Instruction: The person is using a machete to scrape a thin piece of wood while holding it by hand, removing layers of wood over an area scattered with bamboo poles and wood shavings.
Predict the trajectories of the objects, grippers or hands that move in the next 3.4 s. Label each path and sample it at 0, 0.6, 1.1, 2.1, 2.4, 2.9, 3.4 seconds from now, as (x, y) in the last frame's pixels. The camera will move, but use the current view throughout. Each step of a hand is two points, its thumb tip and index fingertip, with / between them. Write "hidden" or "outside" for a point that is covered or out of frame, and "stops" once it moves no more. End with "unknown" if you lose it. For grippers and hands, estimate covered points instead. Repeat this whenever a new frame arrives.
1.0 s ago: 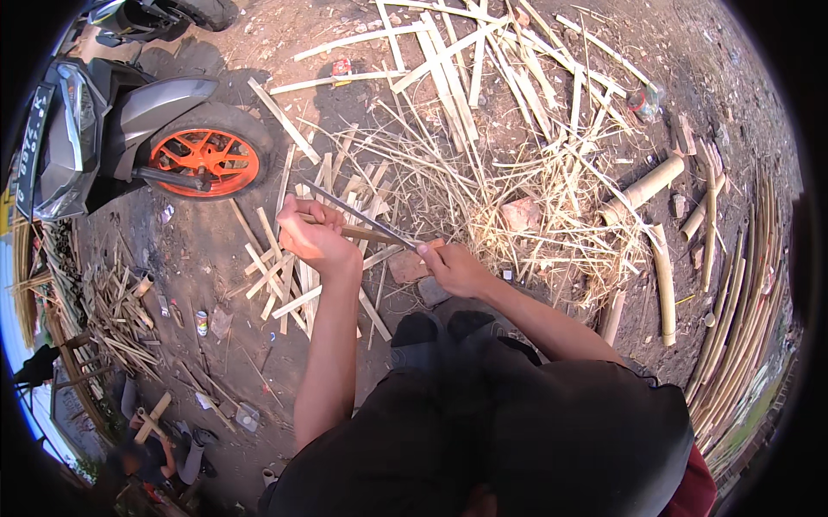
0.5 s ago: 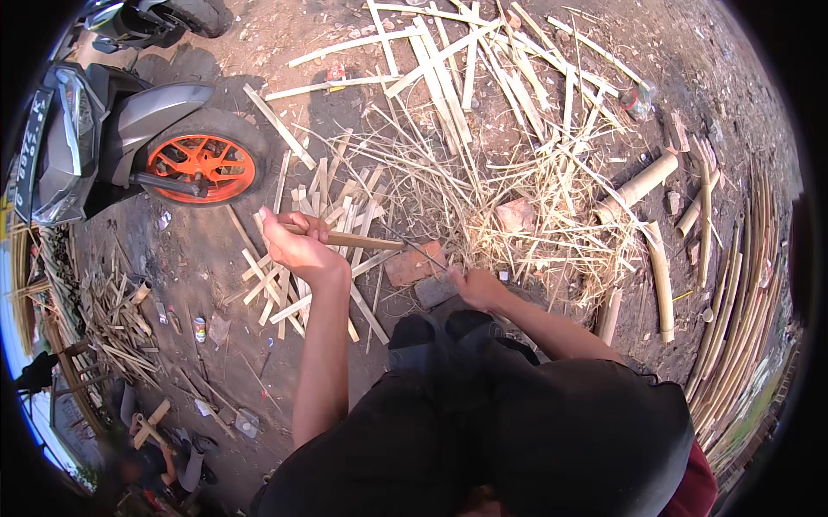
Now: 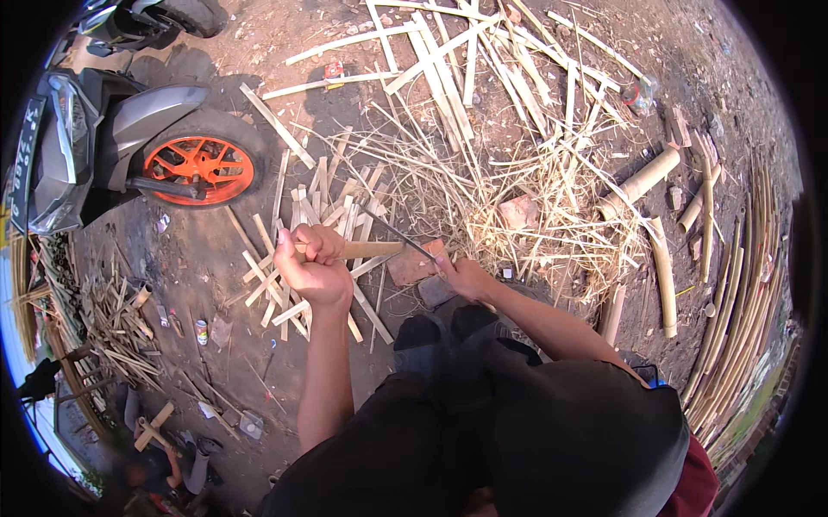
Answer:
steel machete: (405, 239) (386, 237) (408, 257) (435, 211) (414, 227) (423, 235) (398, 255)
thin flat bamboo strip: (352, 249) (337, 254) (327, 266) (341, 277) (353, 279) (358, 276) (363, 265)
left hand: (275, 233)/(308, 259) (268, 241)/(303, 267) (262, 264)/(295, 285) (298, 298)/(318, 305) (312, 335)/(327, 327) (292, 288)/(313, 300) (296, 254)/(313, 282)
right hand: (440, 258)/(453, 279) (432, 255)/(455, 284) (440, 266)/(462, 284) (454, 251)/(473, 279) (456, 256)/(472, 284) (457, 255)/(478, 288) (446, 270)/(472, 294)

